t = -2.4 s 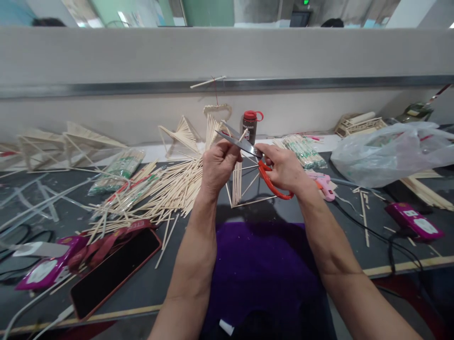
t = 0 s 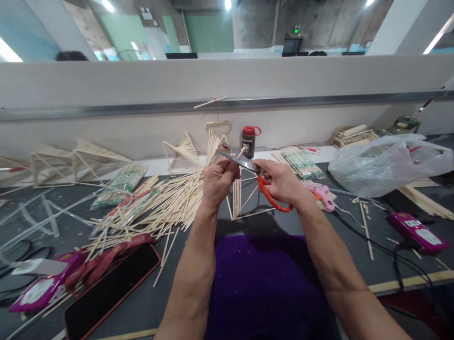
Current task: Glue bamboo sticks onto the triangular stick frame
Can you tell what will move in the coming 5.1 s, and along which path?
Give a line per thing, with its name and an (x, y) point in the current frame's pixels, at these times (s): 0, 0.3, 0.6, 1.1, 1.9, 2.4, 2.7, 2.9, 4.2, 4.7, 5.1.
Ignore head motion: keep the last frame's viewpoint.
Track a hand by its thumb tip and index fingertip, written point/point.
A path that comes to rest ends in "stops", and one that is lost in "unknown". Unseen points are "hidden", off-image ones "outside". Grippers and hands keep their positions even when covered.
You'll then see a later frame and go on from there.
scissors with red and yellow handles: (257, 170) (254, 170) (256, 170) (261, 169) (259, 168) (260, 168) (257, 166) (258, 166) (311, 213) stops
single bamboo stick: (238, 157) (235, 157) (237, 155) (242, 153) (240, 153) (241, 153) hidden hidden (262, 171) (288, 195) (298, 206)
left hand: (239, 161)/(238, 175) (236, 161)/(235, 174) (238, 159)/(237, 165) (242, 159)/(242, 172) (241, 158)/(238, 162) (243, 156)/(240, 169) unknown
right hand: (260, 182)/(250, 167) (257, 181)/(249, 168) (255, 182)/(252, 164) (262, 181)/(254, 167) (260, 179)/(254, 166) (260, 178)/(255, 165) (261, 175)/(254, 163) (259, 176)/(254, 162) (316, 221)/(314, 213) (294, 192)/(300, 210) (304, 205)/(308, 223)

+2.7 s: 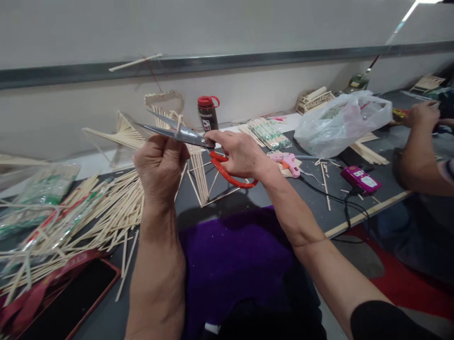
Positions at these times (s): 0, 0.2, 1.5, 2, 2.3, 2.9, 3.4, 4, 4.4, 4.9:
scissors with red and yellow handles: (210, 145) (210, 146) (279, 185) (287, 188) stops
single bamboo stick: hidden hidden (214, 151) (246, 174) (257, 185) (257, 177) (234, 160) (273, 144) (254, 116) (215, 149)
right hand: (217, 157)/(207, 143) (214, 158)/(206, 142) (283, 192)/(282, 184) (250, 170)/(261, 187) (260, 183)/(269, 200) (261, 180)/(271, 193) (299, 160)/(295, 156) (287, 121)/(286, 123) (281, 78)/(278, 85) (222, 119)/(221, 123)

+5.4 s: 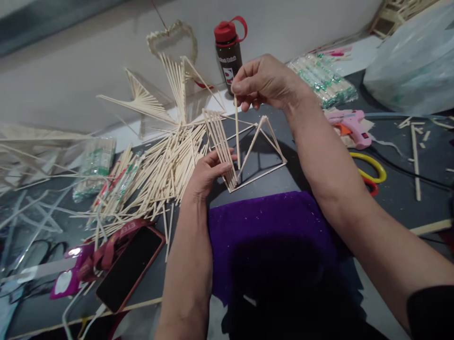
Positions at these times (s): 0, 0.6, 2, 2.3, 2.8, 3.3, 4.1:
single bamboo stick: (237, 132) (232, 146) (229, 142) (229, 144) (229, 144) (228, 143) (232, 140)
left hand: (232, 165)/(233, 152) (235, 171)/(236, 156) (243, 172)/(239, 166) (242, 173)/(238, 167) (242, 172)/(240, 167) (242, 171)/(240, 168) (237, 165)/(239, 162)
right hand: (231, 85)/(235, 91) (225, 112)/(227, 113) (224, 114)/(222, 114) (225, 115)/(222, 115) (225, 115)/(222, 116) (224, 116)/(222, 116) (233, 105)/(232, 106)

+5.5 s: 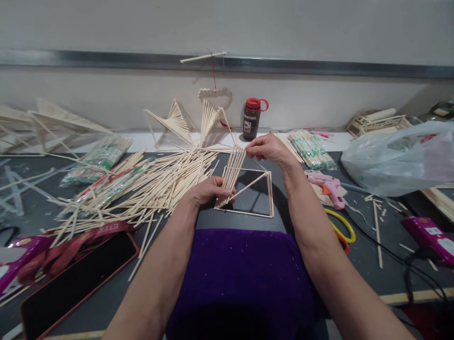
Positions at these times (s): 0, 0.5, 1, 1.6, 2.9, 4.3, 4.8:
pink hot glue gun: (328, 184) (328, 184) (328, 184) (328, 184) (331, 181) (329, 179) (355, 162)
right hand: (248, 153)/(246, 154) (249, 154)/(248, 156) (264, 145)/(262, 146) (350, 190)/(352, 197) (333, 195)/(339, 194) (332, 192)/(334, 192) (358, 174)/(351, 172)

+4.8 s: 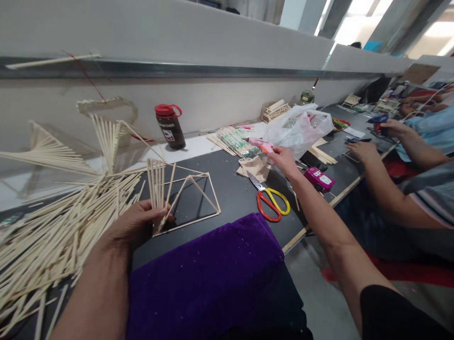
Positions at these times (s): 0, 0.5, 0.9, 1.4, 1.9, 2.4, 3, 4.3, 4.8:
pink hot glue gun: (264, 147) (243, 107) (201, 130) (198, 149) (192, 153) (188, 154) (184, 155) stops
right hand: (269, 155)/(267, 155) (254, 119)/(251, 125) (200, 139)/(199, 138) (201, 149)/(203, 155) (195, 153)/(201, 164) (193, 155)/(205, 164) stops

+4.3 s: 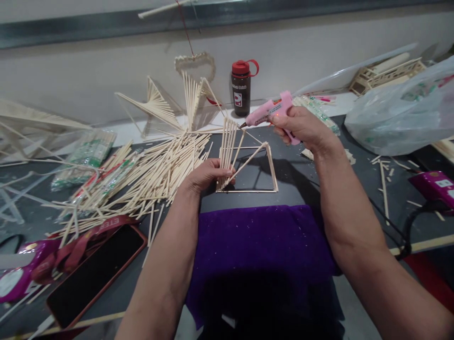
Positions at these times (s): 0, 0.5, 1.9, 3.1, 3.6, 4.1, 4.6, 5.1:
pink hot glue gun: (272, 110) (274, 107) (272, 108) (362, 138) (356, 149) (353, 156) stops
right hand: (269, 117)/(280, 129) (270, 116)/(281, 129) (270, 116)/(276, 131) (358, 143)/(359, 146) (351, 150)/(355, 154) (298, 130)/(293, 134) (245, 124)/(244, 126) (243, 125)/(239, 126)

